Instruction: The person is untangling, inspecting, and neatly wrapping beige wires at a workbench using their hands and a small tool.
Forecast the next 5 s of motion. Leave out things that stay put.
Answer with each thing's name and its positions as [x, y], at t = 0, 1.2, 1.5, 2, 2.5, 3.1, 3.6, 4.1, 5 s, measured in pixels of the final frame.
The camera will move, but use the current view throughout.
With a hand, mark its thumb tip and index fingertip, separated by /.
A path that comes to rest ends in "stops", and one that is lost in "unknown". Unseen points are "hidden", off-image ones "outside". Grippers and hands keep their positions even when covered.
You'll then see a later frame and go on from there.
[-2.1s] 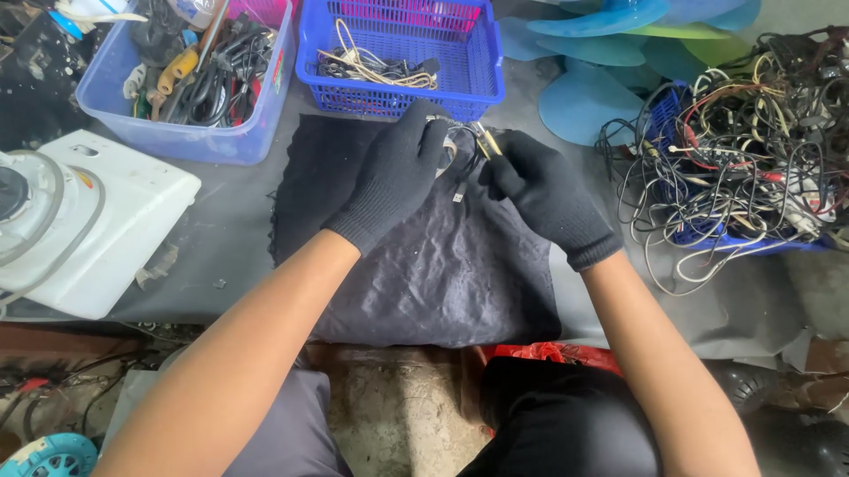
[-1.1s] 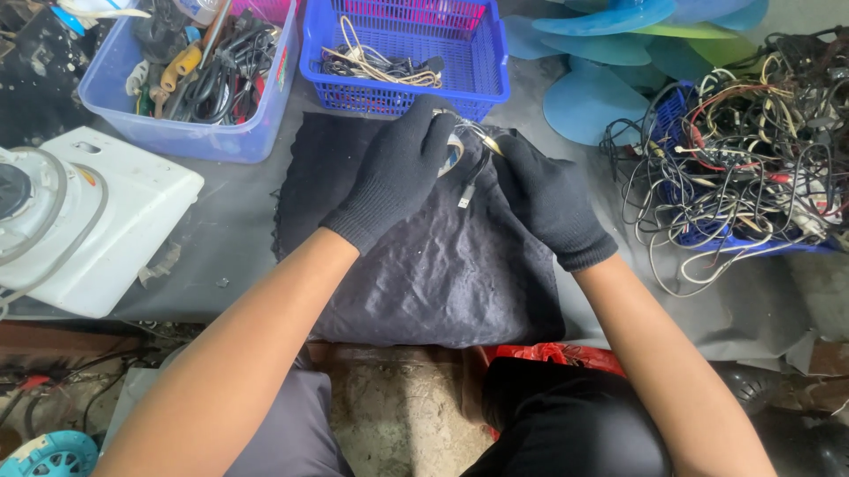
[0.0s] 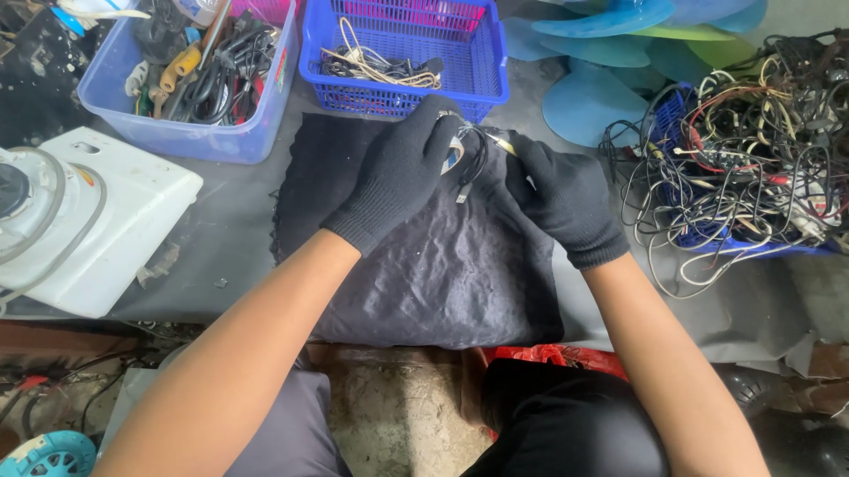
yellow utility knife: [515, 156] [498, 154] [501, 149] [503, 154] [511, 153] [502, 157] [502, 144] [545, 132] [528, 170]
roll of clear tape: [450, 154] [459, 160] [456, 155] [455, 155] [454, 152] [463, 160] [459, 157] [448, 152] [474, 162]
short black USB cable: [475, 146] [484, 153] [480, 150] [481, 152] [481, 139] [488, 151] [487, 136] [479, 137] [498, 147]
left hand: [454, 120]/[455, 119] [459, 123]/[466, 124] [457, 116]/[462, 116] [458, 116]/[463, 115] [457, 110]/[465, 109] [469, 121]/[475, 118] [467, 113]/[472, 113] [454, 109]/[458, 106] [486, 138]/[489, 138]
right hand: [509, 164]/[510, 145] [495, 166]/[502, 151] [502, 164]/[504, 148] [504, 163]/[504, 151] [513, 164]/[515, 150] [505, 163]/[503, 154] [511, 166]/[511, 148] [544, 143]/[545, 125] [492, 147]/[497, 136]

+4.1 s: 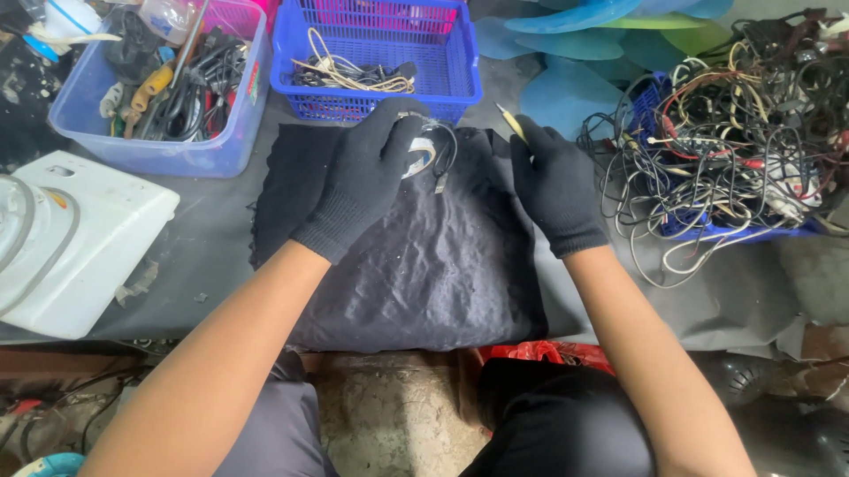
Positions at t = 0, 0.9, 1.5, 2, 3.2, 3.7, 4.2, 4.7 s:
yellow utility knife: [517, 130] [505, 169] [495, 160] [498, 177] stops
roll of clear tape: [418, 156] [446, 165] [446, 167] [449, 186] stops
short black USB cable: [447, 139] [469, 148] [479, 136] [457, 129] [417, 121] [414, 124] [419, 127] [416, 135]
left hand: [419, 114]/[424, 110] [455, 140]/[459, 139] [465, 169]/[437, 112] [441, 147]/[438, 106] [414, 123]/[415, 118] [413, 117]/[415, 120] [414, 135]/[419, 113] [411, 117]/[406, 135]
right hand: [517, 141]/[517, 123] [464, 148]/[468, 137] [490, 135]/[490, 135] [471, 129]/[473, 130] [428, 134]/[433, 123] [423, 147]/[431, 130] [422, 147]/[435, 140] [421, 146]/[420, 132]

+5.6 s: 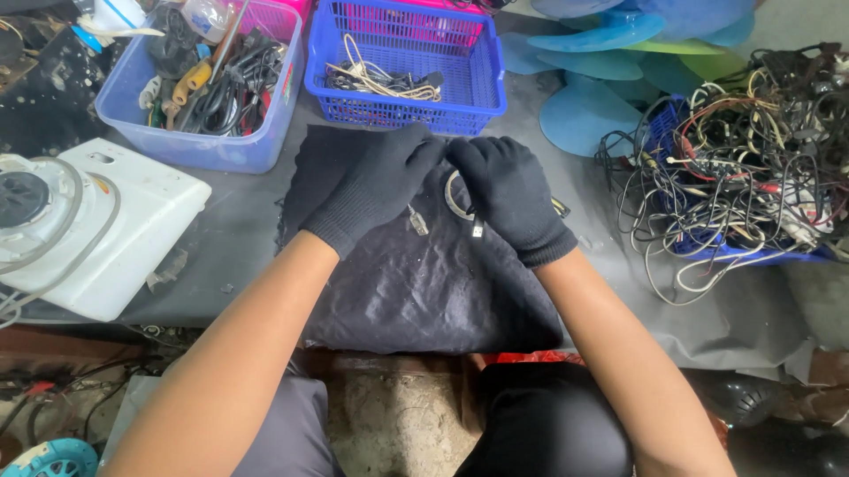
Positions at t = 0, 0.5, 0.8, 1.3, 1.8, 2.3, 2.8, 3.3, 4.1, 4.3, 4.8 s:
short black USB cable: [444, 146] [424, 118] [395, 103] [345, 61] [357, 72] [369, 69] [357, 71] [387, 70] stops
left hand: [437, 144]/[433, 154] [439, 115]/[444, 119] [403, 95]/[412, 89] [366, 131]/[334, 67] [377, 133]/[341, 79] [388, 153]/[373, 84] [374, 135]/[361, 70] [375, 133]/[367, 84] [388, 137]/[382, 72] [412, 145]/[408, 84] [534, 164]/[540, 114]
right hand: [449, 161]/[453, 153] [412, 143]/[436, 155] [386, 139]/[400, 123] [354, 73]/[360, 33] [376, 80]/[373, 64] [393, 64]/[394, 49] [350, 113]/[364, 53] [367, 120]/[384, 63] [394, 116]/[399, 59] [418, 141]/[427, 66] [534, 148]/[553, 129]

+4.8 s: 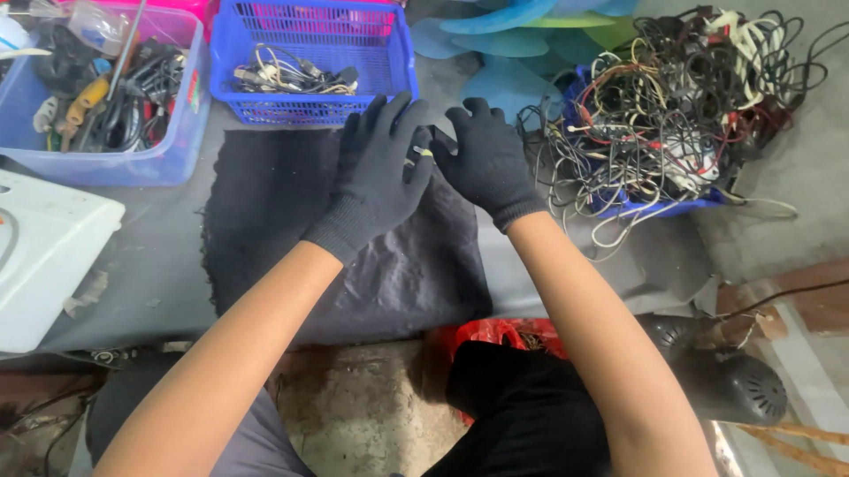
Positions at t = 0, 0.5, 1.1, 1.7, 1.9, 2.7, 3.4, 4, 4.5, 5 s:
thin dark cable with red plug: hidden hidden hidden [551, 101] [551, 100] [515, 101] [558, 123] [563, 160] [563, 166] [595, 164]
left hand: [425, 159]/[425, 108] [495, 185]/[494, 141] [559, 176]/[568, 126] [559, 157]/[592, 129] [553, 150]/[572, 154] [471, 90]/[478, 98] [571, 140]/[584, 129] [564, 145]/[522, 171] [533, 171]/[532, 162] [593, 165]/[597, 129]
right hand: [432, 141]/[450, 120] [547, 138]/[583, 97] [587, 150]/[593, 119] [562, 173]/[566, 131] [572, 176]/[569, 130] [604, 148]/[609, 133] [594, 164]/[606, 123] [578, 150]/[616, 102] [624, 145]/[620, 147] [579, 153]/[589, 155]

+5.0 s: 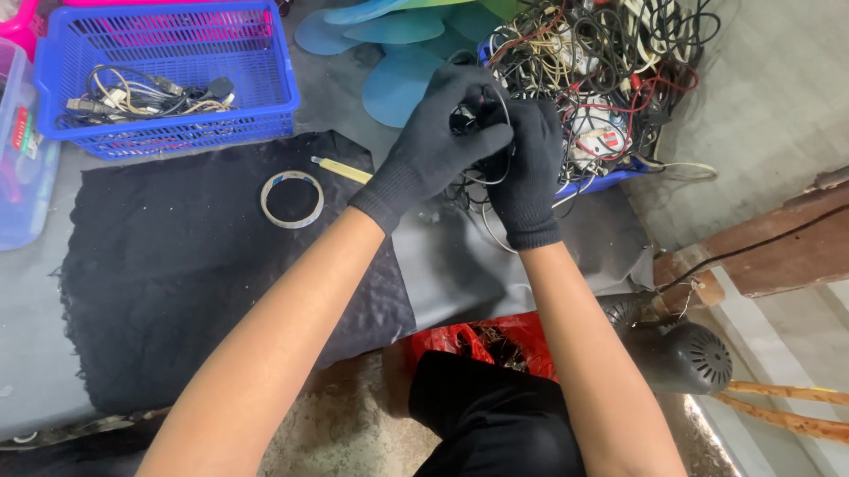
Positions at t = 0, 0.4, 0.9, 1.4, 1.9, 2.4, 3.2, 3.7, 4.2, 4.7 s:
thin dark cable with red plug: [505, 133] [451, 115] [439, 145] [439, 139] [452, 181] [431, 186] [411, 150] [458, 144] [429, 141] [398, 202]
left hand: [502, 134]/[500, 95] [413, 38]/[411, 89] [418, 72]/[438, 85] [410, 71]/[427, 82] [424, 148]/[469, 113] [471, 144]/[483, 118] [396, 100]/[369, 137] [476, 117]/[480, 78] [392, 63]/[416, 64] [374, 88]/[360, 74]
right hand: [489, 123]/[498, 124] [497, 112]/[498, 103] [484, 123]/[479, 98] [494, 108]/[480, 90] [485, 110]/[482, 98] [472, 127]/[459, 108] [473, 112]/[518, 56] [490, 145]/[466, 122] [503, 133]/[487, 93] [510, 125]/[504, 100]

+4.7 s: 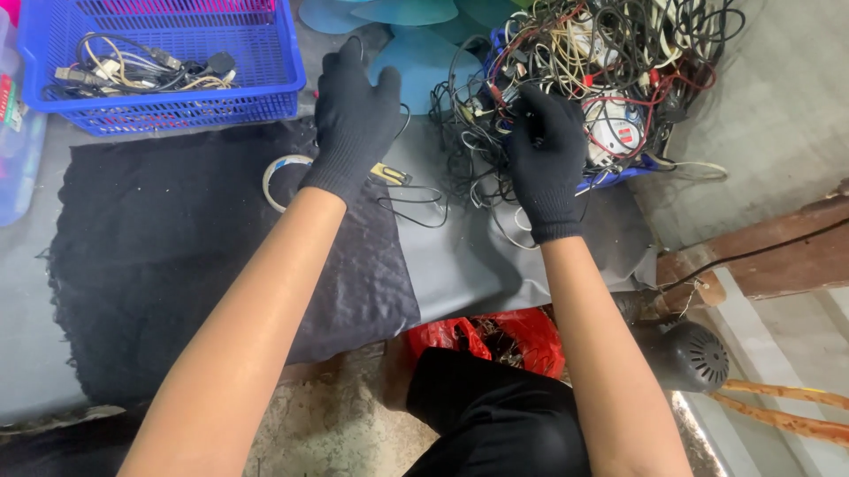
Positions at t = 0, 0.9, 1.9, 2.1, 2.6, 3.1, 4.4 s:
thin dark cable with red plug: [405, 192] [378, 149] [372, 145] [378, 138] [340, 152] [311, 159] [312, 158]
left hand: [385, 71]/[369, 56] [456, 200]/[444, 171] [384, 107]/[389, 131] [386, 71]/[375, 110] [349, 73]/[363, 94] [349, 94]/[341, 136] [275, 30]/[320, 58]
right hand: [525, 116]/[521, 90] [510, 122]/[499, 103] [477, 143]/[485, 99] [480, 140]/[482, 99] [483, 108]/[484, 98] [539, 115]/[491, 82] [326, 199]/[283, 150]

